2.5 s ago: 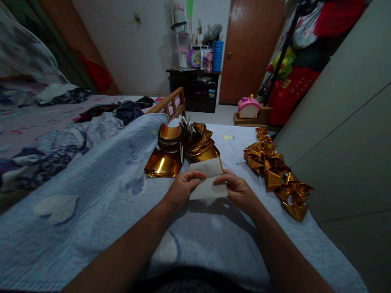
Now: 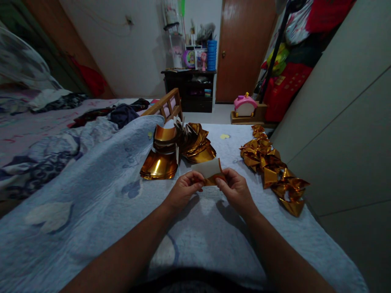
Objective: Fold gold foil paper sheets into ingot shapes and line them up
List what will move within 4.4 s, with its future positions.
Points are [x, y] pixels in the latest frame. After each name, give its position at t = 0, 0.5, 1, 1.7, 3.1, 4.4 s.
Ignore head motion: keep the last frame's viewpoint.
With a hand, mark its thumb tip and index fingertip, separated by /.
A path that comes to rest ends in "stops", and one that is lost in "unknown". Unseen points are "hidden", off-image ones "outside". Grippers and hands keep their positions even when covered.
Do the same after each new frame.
gold foil paper sheet: [207, 173] [207, 172] [208, 173] [208, 174] [207, 174] [208, 183]
left hand: [206, 184]/[203, 181] [207, 183]/[201, 183] [208, 183]/[199, 183] [207, 184]/[199, 184] [201, 177]/[195, 165] [203, 186]/[209, 185]

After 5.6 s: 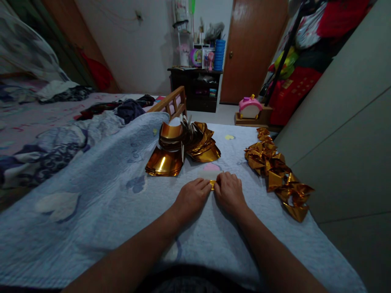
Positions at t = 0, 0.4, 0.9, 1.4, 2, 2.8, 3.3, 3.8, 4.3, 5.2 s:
gold foil paper sheet: [212, 183] [210, 182] [210, 182] [211, 183] [210, 183] [209, 182] [213, 176] [214, 173] [211, 177] [209, 186]
left hand: [208, 193]/[214, 189] [204, 192]/[207, 191] [207, 205]/[208, 188] [212, 212]/[209, 190] [211, 214]/[209, 189] [200, 191]/[199, 170] [208, 182]/[204, 161] [211, 173]/[208, 170] [208, 172]/[201, 164] [204, 184]/[209, 180]
right hand: [216, 183]/[218, 183] [215, 183]/[217, 182] [212, 185]/[216, 176] [226, 186]/[225, 168] [214, 187]/[213, 188] [217, 186]/[216, 187] [221, 181]/[226, 166] [220, 176]/[227, 164] [227, 187]/[223, 163] [214, 196]/[210, 197]

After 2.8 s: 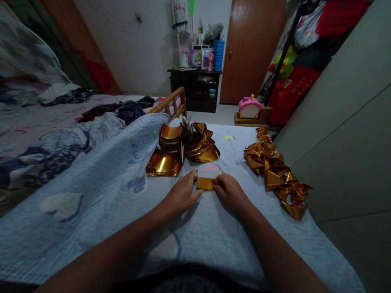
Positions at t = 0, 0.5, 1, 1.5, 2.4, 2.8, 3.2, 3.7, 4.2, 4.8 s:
gold foil paper sheet: [209, 181] [213, 176] [213, 173] [210, 177] [208, 186] stops
left hand: [200, 191]/[199, 170] [207, 182]/[204, 161] [210, 173]/[208, 170] [207, 171]/[200, 164] [203, 184]/[208, 180] [206, 198]/[209, 194] [210, 191]/[208, 194] [209, 189]/[207, 192] stops
right hand: [216, 186]/[215, 187] [221, 181]/[225, 166] [219, 176]/[226, 164] [227, 187]/[222, 163] [213, 196]/[209, 197] [213, 192]/[211, 195] [216, 189]/[215, 193] [216, 188]/[217, 192] [215, 188]/[217, 192] [213, 188]/[211, 189]

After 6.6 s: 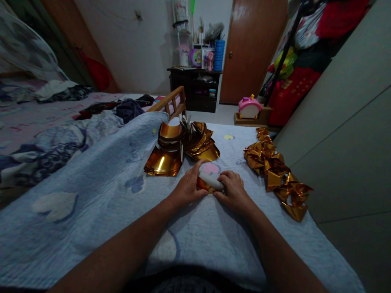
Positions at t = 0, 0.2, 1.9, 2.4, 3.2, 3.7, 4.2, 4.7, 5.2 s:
left hand: [206, 192]/[206, 161] [208, 190]/[206, 161] [207, 188]/[214, 189] [213, 195]/[215, 196] [213, 192]/[214, 194] stops
right hand: [216, 192]/[216, 183] [218, 190]/[217, 185] [221, 180]/[221, 168] [221, 182]/[221, 170] [220, 186]/[219, 186] [219, 186]/[217, 187] stops

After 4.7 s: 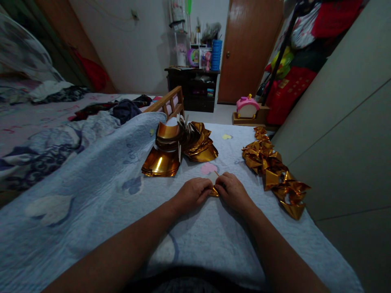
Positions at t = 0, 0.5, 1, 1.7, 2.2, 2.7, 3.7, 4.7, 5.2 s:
left hand: [211, 192]/[211, 194] [210, 192]/[212, 193] [210, 191]/[210, 188] [205, 193]/[204, 194] [204, 194]/[203, 195] [204, 200]/[205, 197] [213, 197]/[216, 196] [208, 193]/[207, 195] [208, 193]/[206, 194]
right hand: [217, 185]/[215, 187] [216, 186]/[215, 189] [215, 194]/[213, 193] [213, 190]/[215, 193] [214, 192]/[214, 193] [221, 194]/[216, 188] [220, 191]/[216, 190] [215, 189]/[214, 193] [214, 191]/[216, 195]

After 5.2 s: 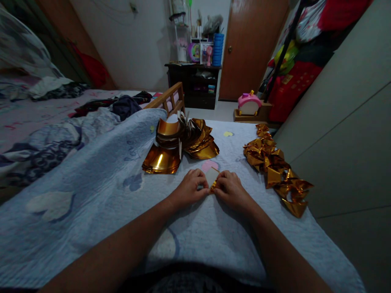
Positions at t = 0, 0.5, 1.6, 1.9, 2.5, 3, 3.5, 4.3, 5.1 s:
right hand: [215, 188]/[216, 192] [216, 188]/[216, 192] [215, 188]/[216, 191] [215, 187]/[216, 190] [215, 187]/[216, 189] [214, 187]/[215, 189] [210, 191]/[215, 187] [221, 189]/[215, 181] [226, 188]/[215, 181]

